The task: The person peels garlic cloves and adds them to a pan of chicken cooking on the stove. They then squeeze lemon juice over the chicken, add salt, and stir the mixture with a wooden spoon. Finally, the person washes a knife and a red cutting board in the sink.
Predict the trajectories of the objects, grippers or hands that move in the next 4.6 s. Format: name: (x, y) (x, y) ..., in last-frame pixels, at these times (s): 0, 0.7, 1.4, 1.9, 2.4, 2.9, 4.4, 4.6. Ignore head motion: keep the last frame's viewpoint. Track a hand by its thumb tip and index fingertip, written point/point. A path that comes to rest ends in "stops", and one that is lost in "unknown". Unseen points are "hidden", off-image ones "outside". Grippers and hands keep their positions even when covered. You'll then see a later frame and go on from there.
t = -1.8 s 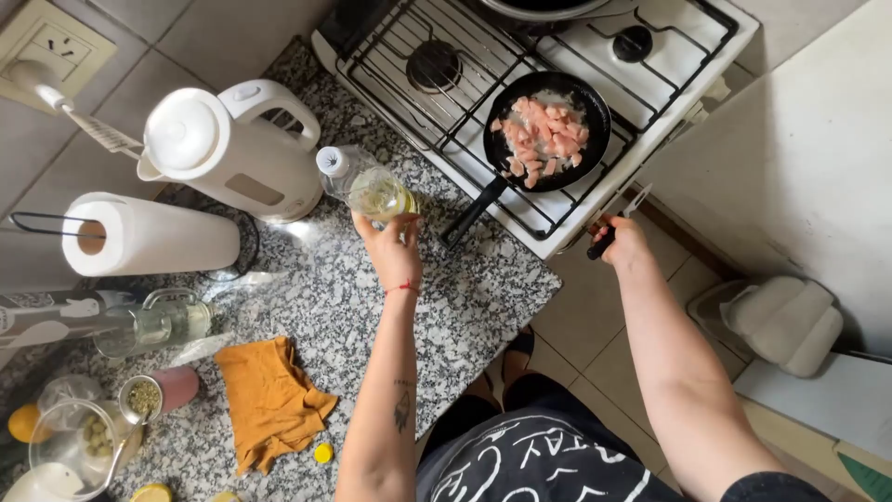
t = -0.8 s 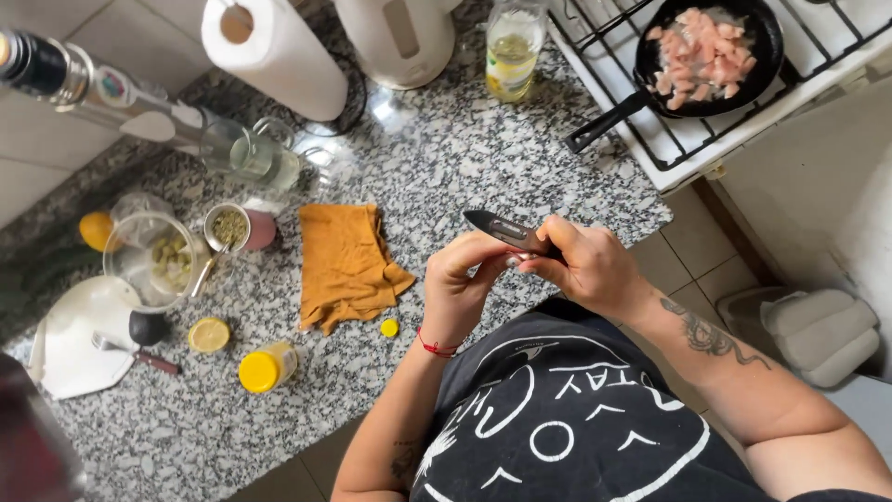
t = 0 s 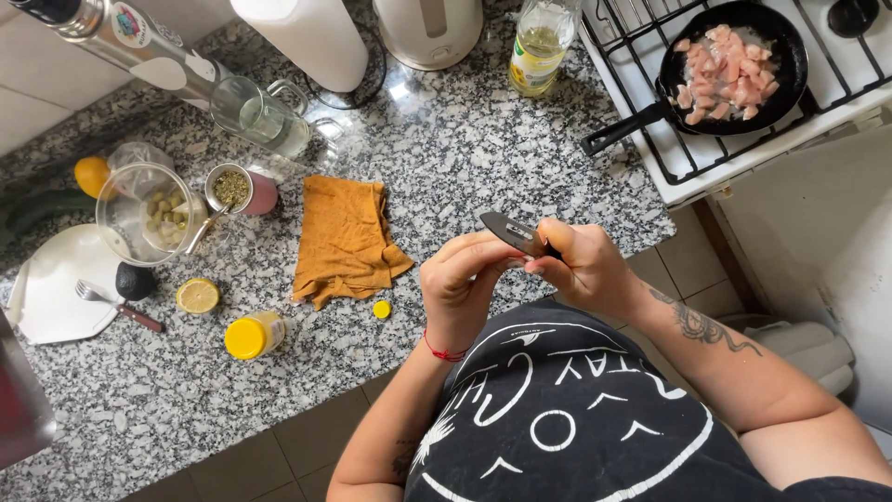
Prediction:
black-handled knife: (527, 238) (505, 219) (497, 219) (479, 240) (482, 246) (487, 242) (497, 186) (494, 182)
garlic clove: (524, 259) (499, 247) (467, 241) (489, 257) (489, 259) (491, 259) (447, 219) (446, 224)
left hand: (520, 254)/(521, 252) (498, 251)/(494, 237) (475, 247)/(463, 224) (485, 253)/(481, 245) (484, 252)/(480, 244) (489, 254)/(480, 243) (452, 225)/(445, 202) (450, 227)/(442, 208)
right hand: (528, 265)/(549, 264) (511, 243)/(530, 247) (503, 242)/(530, 237) (495, 269)/(520, 242) (497, 270)/(518, 239) (502, 264)/(521, 243) (499, 206)/(506, 203) (498, 204)/(504, 197)

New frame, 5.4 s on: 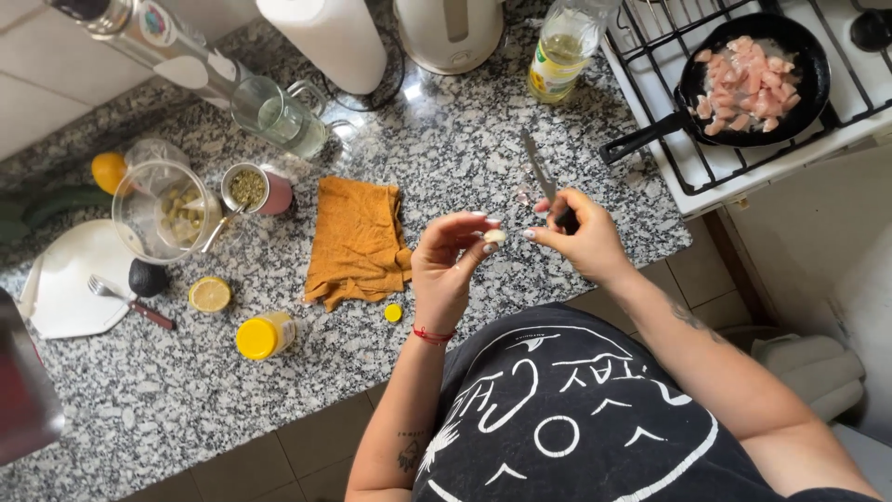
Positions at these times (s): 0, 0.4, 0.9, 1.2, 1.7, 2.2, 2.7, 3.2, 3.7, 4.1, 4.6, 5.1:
black-handled knife: (545, 183) (595, 198) (632, 206) (624, 165) (827, 85) outside (556, 172) (597, 169) (521, 183) (442, 210) (477, 213) (536, 210)
garlic clove: (495, 237) (549, 224) (559, 214) (551, 215) (748, 128) hidden hidden hidden hidden hidden hidden hidden
garlic clove: hidden hidden hidden hidden hidden hidden hidden hidden hidden hidden (423, 258) (537, 238)
left hand: (499, 240)/(483, 212) (553, 232)/(548, 216) (563, 220)/(555, 200) (553, 226)/(539, 207) (524, 242)/(519, 212) (412, 300)/(398, 282) (389, 309)/(383, 304) (510, 218)/(505, 190) (460, 299)/(460, 292) (305, 315)/(286, 293) (434, 265)/(417, 249) (538, 244)/(546, 225)
right hand: (529, 236)/(541, 213) (549, 234)/(554, 217) (593, 194)/(584, 214) (574, 201)/(577, 177) (745, 131)/(778, 117) (826, 55)/(867, 40) (552, 217)/(560, 187) (600, 205)/(607, 178) (540, 214)/(535, 192) (466, 233)/(455, 215) (464, 259)/(474, 248) (539, 242)/(550, 240)

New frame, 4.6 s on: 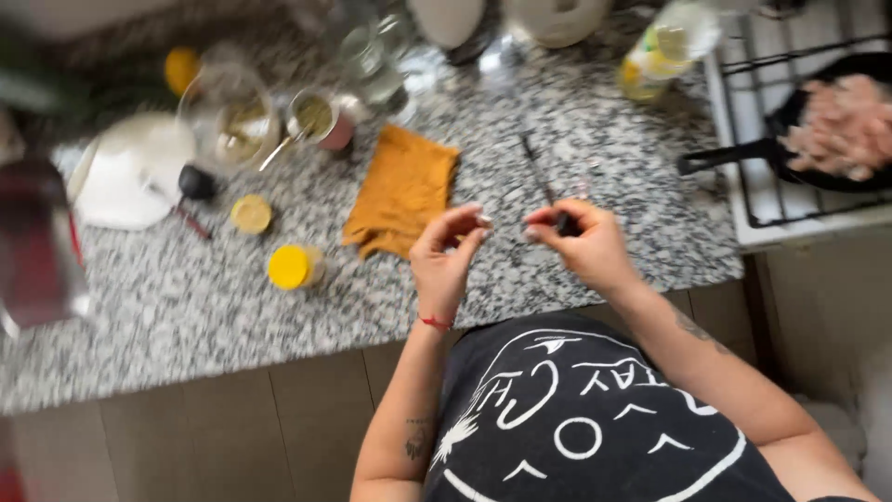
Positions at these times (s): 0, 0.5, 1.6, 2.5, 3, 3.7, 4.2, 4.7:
black-handled knife: (548, 188) (606, 199) (630, 220) (620, 213) (620, 209) (618, 202) (600, 212) (601, 209)
garlic clove: (484, 220) (602, 227) (606, 210) (621, 238) (620, 234) (602, 218) (599, 234) (603, 232)
left hand: (492, 230)/(480, 209) (604, 232)/(618, 215) (615, 218)/(622, 198) (628, 235)/(634, 234) (628, 235)/(634, 221) (602, 227)/(608, 200) (611, 239)/(610, 218) (607, 237)/(602, 220)
right hand: (522, 231)/(535, 223) (601, 233)/(612, 233) (609, 213)/(607, 211) (626, 237)/(635, 249) (631, 232)/(644, 245) (619, 227)/(643, 228) (604, 240)/(636, 239) (607, 245)/(639, 239)

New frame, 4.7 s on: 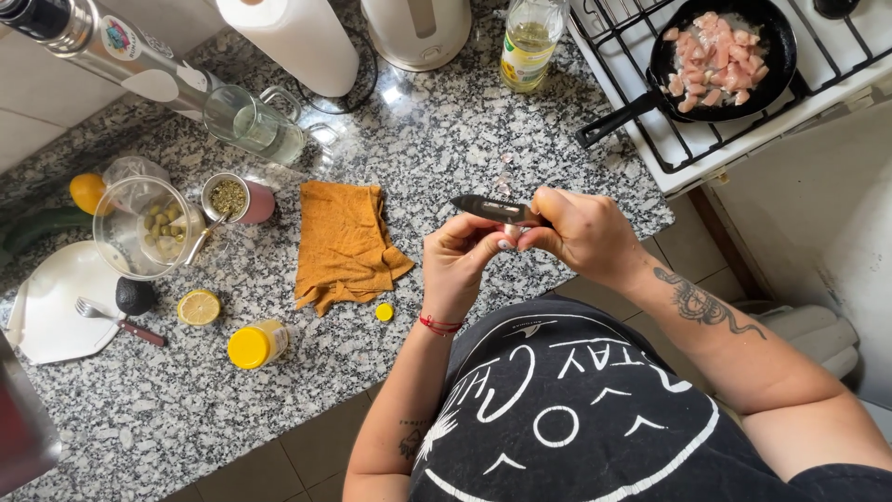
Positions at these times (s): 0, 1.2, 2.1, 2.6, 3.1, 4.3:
black-handled knife: (503, 211) (514, 221) (517, 194) (522, 172) (499, 213) (516, 170)
garlic clove: (511, 231) (515, 239) (505, 228) (495, 221) (501, 231) (485, 218)
left hand: (516, 235)/(508, 220) (537, 240)/(520, 221) (524, 233)/(508, 223) (495, 223)/(501, 206) (499, 227)/(501, 227) (483, 215)/(487, 203)
right hand: (516, 243)/(548, 227) (524, 240)/(554, 234) (527, 207)/(556, 230) (536, 176)/(548, 198) (509, 232)/(542, 233) (535, 175)/(547, 223)

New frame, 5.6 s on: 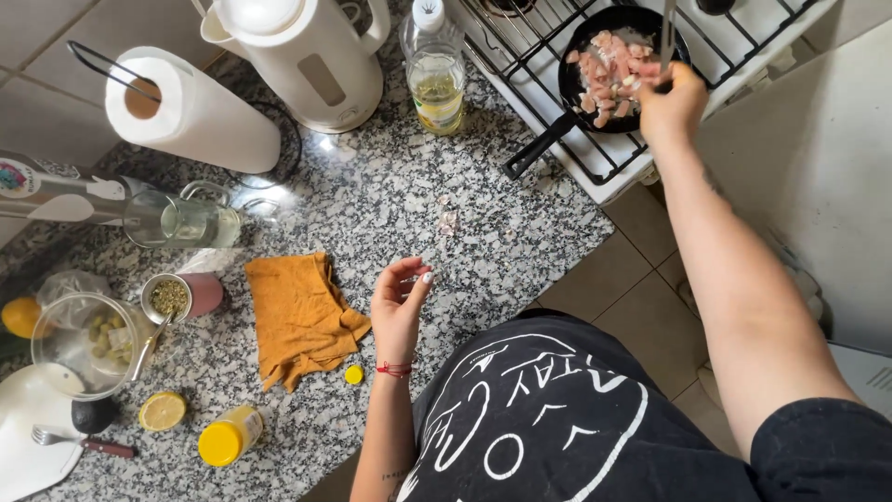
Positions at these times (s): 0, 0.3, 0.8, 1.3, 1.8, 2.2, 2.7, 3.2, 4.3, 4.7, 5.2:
black-handled knife: (668, 39) (703, 39) (541, 262) (471, 231) (437, 269) (440, 274) (430, 272) (430, 272) (429, 290) (429, 283) (422, 275)
garlic clove: hidden hidden hidden (418, 272) (445, 289) (448, 300) (440, 293) (440, 294) (437, 306) (434, 298) (435, 296)
left hand: (429, 277)/(421, 261) (399, 280)/(410, 282) (417, 281)/(419, 264) (419, 274)/(420, 268) (444, 296)/(439, 284) (453, 304)/(446, 297) (441, 298)/(432, 282) (445, 298)/(428, 283) (441, 303)/(434, 296) (438, 295)/(430, 293) (449, 303)/(432, 286)
right hand: (644, 90)/(641, 83) (664, 88)/(669, 72) (525, 286)/(526, 279) (469, 264)/(485, 258) (449, 290)/(471, 293) (456, 295)/(480, 295) (447, 289)/(474, 288) (448, 283)/(477, 288) (437, 315)/(468, 299) (438, 305)/(473, 290) (438, 291)/(471, 289)

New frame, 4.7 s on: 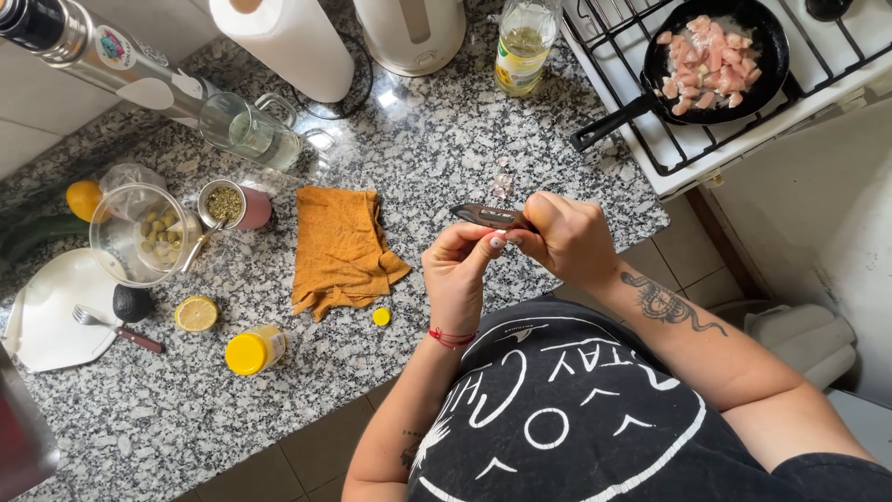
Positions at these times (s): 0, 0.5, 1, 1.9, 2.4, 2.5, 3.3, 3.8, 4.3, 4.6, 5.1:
left hand: (506, 231)/(497, 229) (516, 240)/(502, 220) (513, 237)/(501, 220) (505, 241)/(490, 228) (509, 247)/(500, 231) (513, 248)/(502, 234) (511, 250)/(496, 239) (511, 244)/(494, 227) (507, 236)/(493, 229) (508, 238)/(494, 231) (499, 238)/(488, 225)
right hand: (507, 238)/(540, 234) (510, 223)/(538, 233) (511, 222)/(538, 236) (502, 234)/(538, 237) (499, 245)/(539, 245) (501, 245)/(541, 247) (501, 238)/(547, 245) (507, 222)/(548, 243) (507, 217)/(548, 241) (508, 224)/(549, 247) (501, 229)/(541, 236)

